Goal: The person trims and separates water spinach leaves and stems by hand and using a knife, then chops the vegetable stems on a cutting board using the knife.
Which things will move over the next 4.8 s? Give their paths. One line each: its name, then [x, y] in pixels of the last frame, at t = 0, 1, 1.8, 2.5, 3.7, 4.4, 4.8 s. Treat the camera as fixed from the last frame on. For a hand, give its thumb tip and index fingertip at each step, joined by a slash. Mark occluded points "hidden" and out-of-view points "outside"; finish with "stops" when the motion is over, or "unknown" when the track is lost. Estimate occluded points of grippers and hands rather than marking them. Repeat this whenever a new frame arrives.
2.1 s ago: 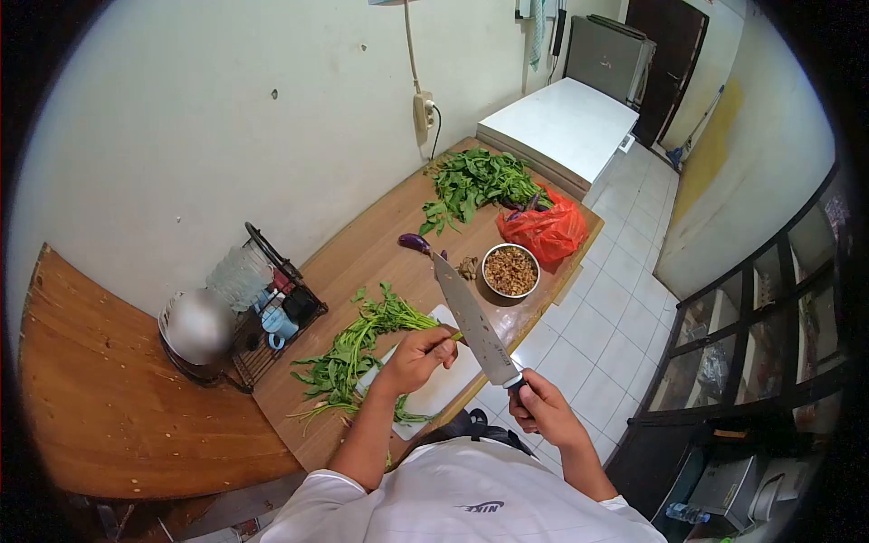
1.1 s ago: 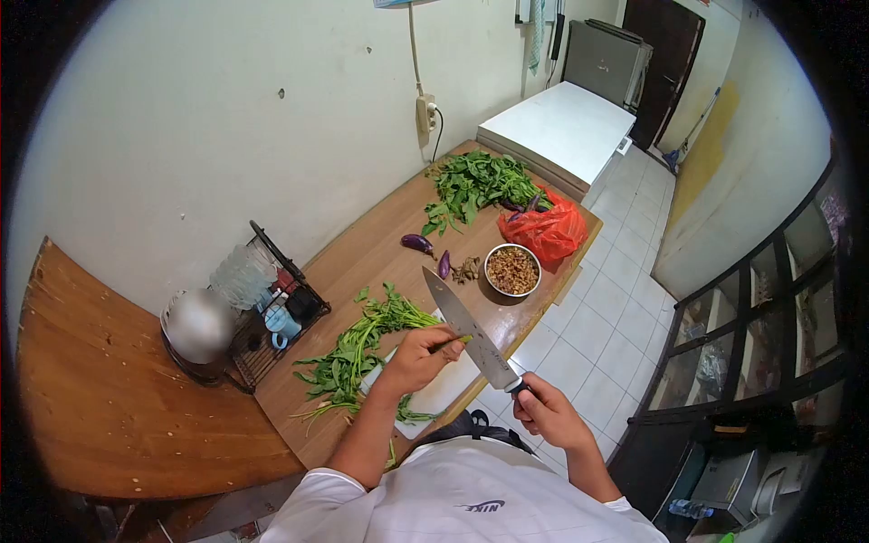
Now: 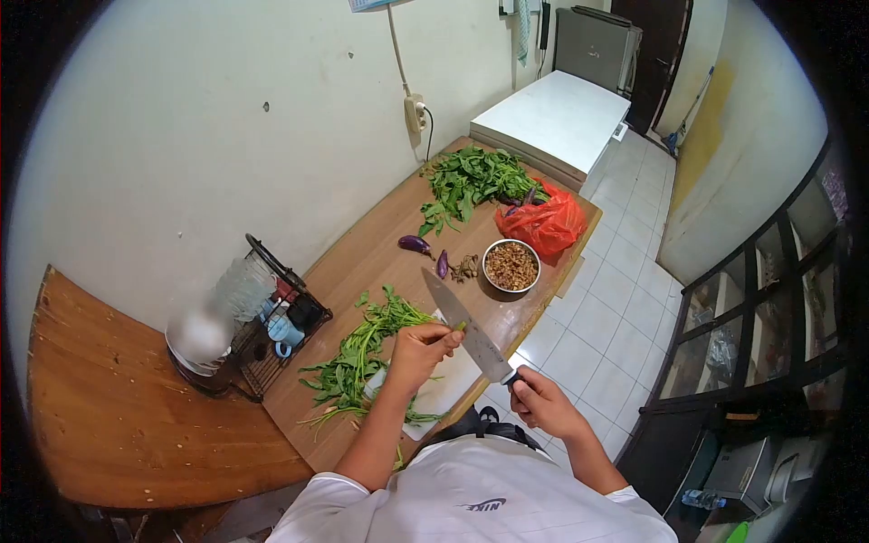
large chef's knife with black handle: [477, 341] [455, 363] [454, 352] [466, 340] [488, 327] [492, 327] [484, 330]
long water spinach stalk: [456, 330] [450, 347] [457, 342] [469, 345] [476, 355] stops
left hand: [460, 337]/[459, 344] [452, 350]/[450, 352] [454, 355]/[457, 344] [459, 357]/[458, 347] [463, 358]/[469, 345] [461, 350]/[467, 339] [458, 345]/[463, 343]
right hand: [514, 381]/[517, 396] [497, 395]/[494, 395] [497, 389]/[497, 402] [504, 386]/[492, 382] [525, 372]/[522, 384] [527, 371]/[521, 384] [522, 372]/[514, 384]

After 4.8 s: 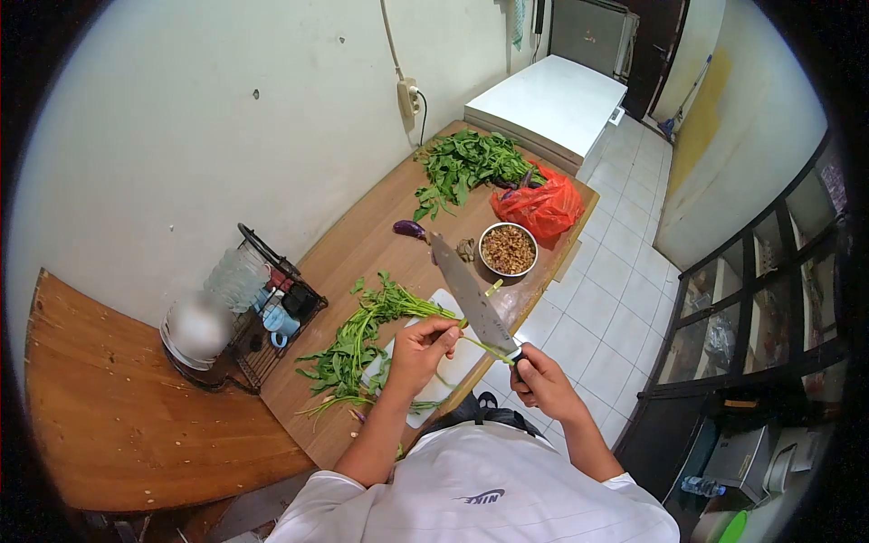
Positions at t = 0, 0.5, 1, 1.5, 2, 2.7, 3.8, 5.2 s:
large chef's knife with black handle: [482, 315] [476, 320] [470, 323] [469, 327] [477, 322] [478, 322] [455, 334] [474, 315]
long water spinach stalk: [472, 341] [473, 295] [475, 302] [478, 309] [463, 335] [467, 336] [472, 317] [498, 321]
left hand: [456, 331]/[461, 328] [455, 329]/[458, 319] [453, 334]/[458, 331] [459, 341]/[461, 339] [458, 341]/[458, 316] [463, 336]/[451, 303] [466, 333]/[448, 293] [469, 348]/[470, 336]
right hand: [522, 358]/[514, 370] [512, 367]/[501, 360] [511, 366]/[507, 370] [514, 369]/[502, 375] [522, 363]/[504, 363] [519, 364]/[520, 381] [502, 372]/[494, 378] [512, 359]/[509, 373]

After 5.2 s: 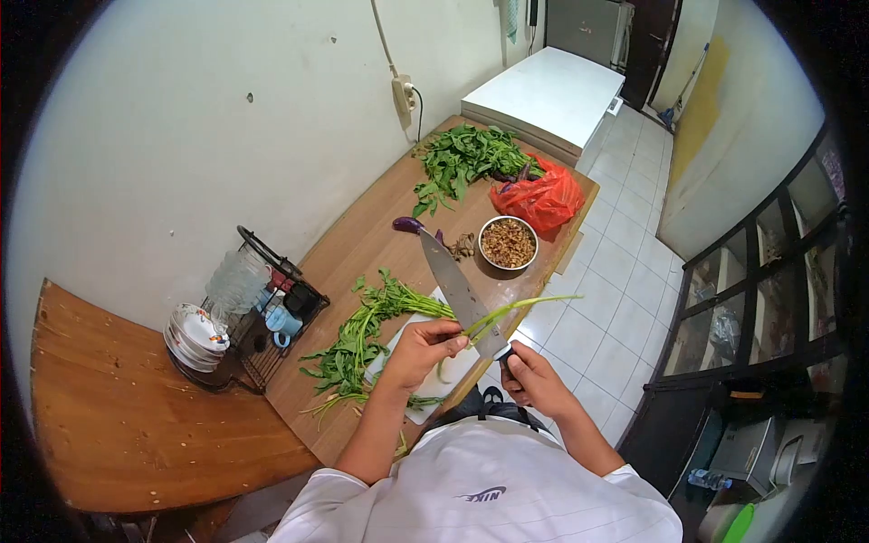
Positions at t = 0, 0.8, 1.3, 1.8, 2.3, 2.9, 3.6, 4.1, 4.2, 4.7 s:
large chef's knife with black handle: [470, 310] [469, 315] [449, 337] [471, 313] [472, 308] [478, 302] [468, 308] [461, 309] [462, 310] [457, 318]
long water spinach stalk: [494, 315] [488, 315] [491, 307] [482, 327] [474, 325] [477, 314] [473, 308] [475, 304] stops
left hand: [465, 343]/[467, 331] [467, 340]/[462, 308] [473, 331]/[465, 298] [471, 335]/[477, 322] [467, 333]/[460, 333] [462, 330]/[466, 324] [459, 324]/[464, 323] [457, 328]/[459, 314] stops
right hand: [510, 353]/[507, 368] [514, 357]/[510, 371] [497, 376]/[489, 384] [509, 359]/[499, 371] [507, 355]/[486, 355] [506, 350]/[494, 355] [500, 355]/[485, 356] [495, 355]/[480, 355] [495, 358]/[480, 356] [494, 362]/[492, 370]

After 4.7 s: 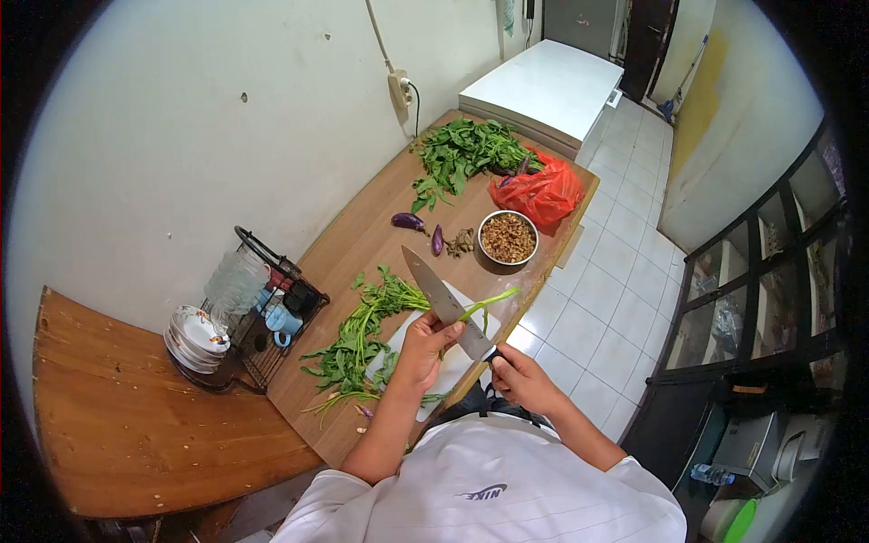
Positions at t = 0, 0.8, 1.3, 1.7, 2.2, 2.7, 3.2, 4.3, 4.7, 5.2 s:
large chef's knife with black handle: [456, 316] [460, 311] [475, 301] [476, 303] [468, 312] [467, 312] [461, 311] [463, 304] [461, 310] [455, 317]
long water spinach stalk: [481, 304] [489, 332] [492, 326] [497, 328] [499, 328] [490, 315] [476, 315] [473, 329] [469, 325] [476, 326]
left hand: [460, 325]/[458, 312] [466, 328]/[455, 301] [459, 331]/[453, 293] [462, 339]/[464, 319] [466, 339]/[464, 315] [476, 328]/[451, 294] [460, 315]/[452, 300] [462, 331]/[481, 320] [458, 326]/[476, 313] [469, 327]/[485, 315]
right hand: [494, 360]/[493, 369] [496, 358]/[495, 371] [509, 353]/[503, 364] [514, 354]/[507, 365] [510, 357]/[505, 368] [506, 355]/[504, 368] [495, 352]/[495, 368] [491, 358]/[488, 369] [492, 363]/[490, 375] [488, 365]/[481, 372]

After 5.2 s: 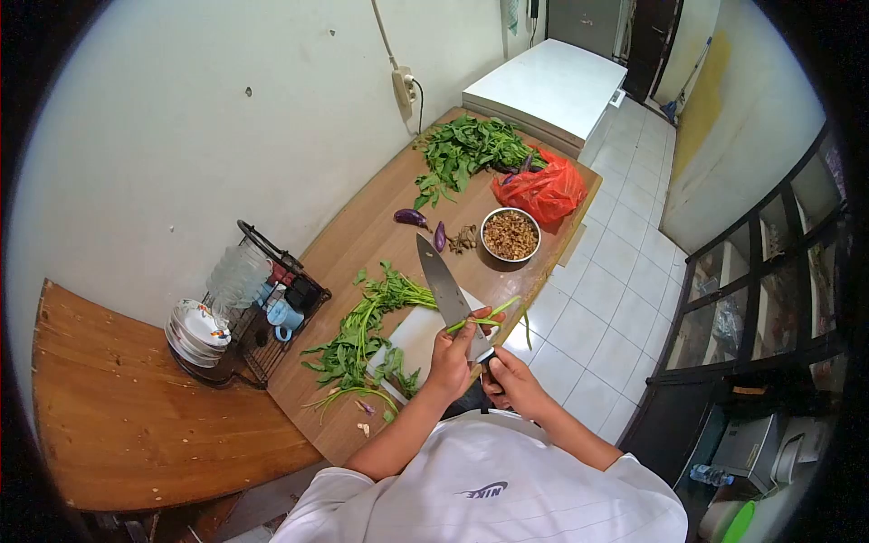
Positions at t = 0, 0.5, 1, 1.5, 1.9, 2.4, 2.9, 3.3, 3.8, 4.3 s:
large chef's knife with black handle: [458, 311] [458, 311] [454, 310] [515, 302] [509, 316] [492, 335] [473, 350] [467, 351] stops
long water spinach stalk: [478, 320] [492, 338] hidden hidden hidden hidden hidden hidden hidden hidden
thin green water spinach stem: hidden hidden hidden [422, 313] [422, 313] [414, 313] [421, 328] [405, 342] [426, 331] [427, 333]
left hand: [471, 321]/[487, 309] [493, 334]/[501, 324] [437, 328]/[456, 317] [409, 340]/[406, 331] [415, 361]/[408, 356] [423, 335]/[418, 325] [419, 346]/[415, 345] [404, 360]/[395, 347] [436, 334]/[435, 330] [437, 334]/[436, 333]
right hand: [490, 360]/[483, 367] [494, 355]/[492, 369] [493, 345]/[482, 365] [522, 323]/[516, 335] [520, 336]/[517, 347] [502, 355]/[502, 367] [483, 372]/[483, 382] [479, 371]/[478, 379] [482, 379]/[490, 380] [481, 378]/[489, 377]

